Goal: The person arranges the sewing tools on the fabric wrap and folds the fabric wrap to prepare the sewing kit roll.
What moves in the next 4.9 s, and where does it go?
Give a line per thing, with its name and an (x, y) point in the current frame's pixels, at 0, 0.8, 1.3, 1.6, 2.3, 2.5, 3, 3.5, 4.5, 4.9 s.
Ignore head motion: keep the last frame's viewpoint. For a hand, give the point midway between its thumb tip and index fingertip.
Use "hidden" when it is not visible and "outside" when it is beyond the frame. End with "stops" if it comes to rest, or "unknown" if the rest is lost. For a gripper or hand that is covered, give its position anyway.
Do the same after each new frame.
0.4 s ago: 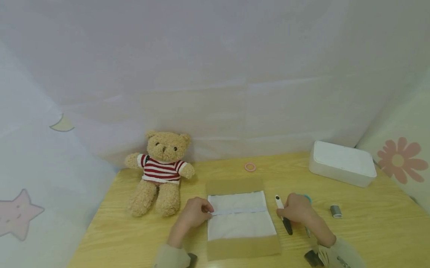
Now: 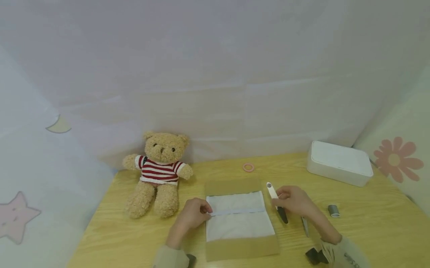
black and white thread snips: (277, 203) (248, 190) (226, 191) (217, 191) (216, 195) (214, 198) (213, 202) (213, 208) (212, 216) (213, 216)
right hand: (267, 200) (242, 187) (222, 188) (213, 188) (212, 190) (210, 190) (209, 191) (208, 196) (208, 203) (208, 203)

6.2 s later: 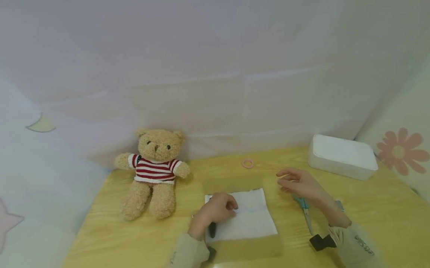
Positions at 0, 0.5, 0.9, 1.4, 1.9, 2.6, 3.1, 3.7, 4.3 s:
blue-handled scissors: (305, 208) (305, 208) (305, 208) (306, 208) (305, 207) (278, 184) (250, 185) (245, 188) (241, 198)
right hand: (272, 178) (290, 179) (300, 186) (302, 194) (298, 191) (279, 169) (254, 171) (248, 174) (243, 183)

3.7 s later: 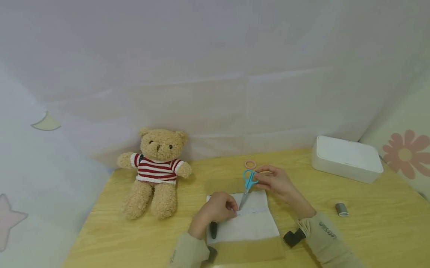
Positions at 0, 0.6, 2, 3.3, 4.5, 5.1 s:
blue-handled scissors: (247, 189) (243, 199) (239, 211) (238, 219) stops
gray thread spool: (341, 209) (341, 209) (341, 209) (341, 209) (341, 209) (338, 201)
left hand: (230, 214) (230, 213) (231, 211) (240, 210) stops
right hand: (250, 175) (245, 184) (239, 197) (253, 184) (333, 201) (329, 199)

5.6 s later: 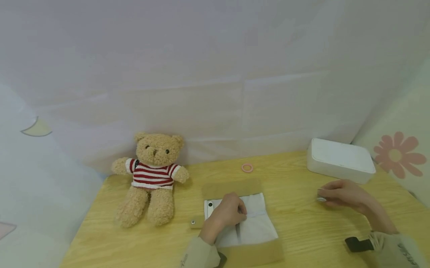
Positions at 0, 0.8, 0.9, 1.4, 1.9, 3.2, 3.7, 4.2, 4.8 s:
gray thread spool: (322, 196) (251, 191) (251, 193) (250, 201) (252, 203) (252, 208) (253, 208) stops
right hand: (314, 194) (244, 189) (243, 191) (244, 199) (245, 202) (245, 204) stops

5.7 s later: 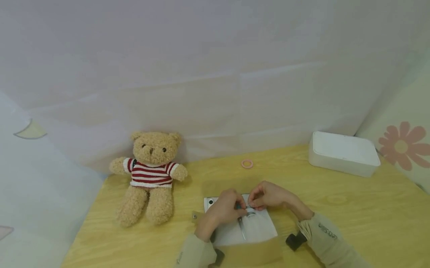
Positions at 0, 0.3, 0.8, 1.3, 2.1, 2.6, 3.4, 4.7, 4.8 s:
gray thread spool: (251, 211) (250, 211) (250, 212) (253, 249) stops
tan fabric wrap with white lining: (240, 218) (240, 218) (240, 218) (240, 220) (240, 221) (241, 233) (250, 234) stops
left hand: (240, 212) (240, 214) (238, 213) (206, 246) (199, 258) (187, 231) (201, 202) outside outside
right hand: (245, 206) (245, 207) (244, 204) (251, 177) (252, 179) (277, 202) (298, 261) (292, 264) (293, 263)

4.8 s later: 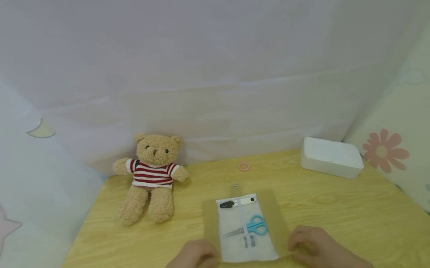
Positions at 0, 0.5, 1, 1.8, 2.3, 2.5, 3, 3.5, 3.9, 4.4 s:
left hand: (213, 261) (210, 255) (207, 232) (206, 228) (206, 231) (206, 230) (211, 241) (213, 242) (215, 241) (215, 239)
right hand: (286, 254) (287, 248) (281, 224) (272, 221) (272, 222) (272, 223) (272, 220) (265, 238) (264, 231) (266, 233)

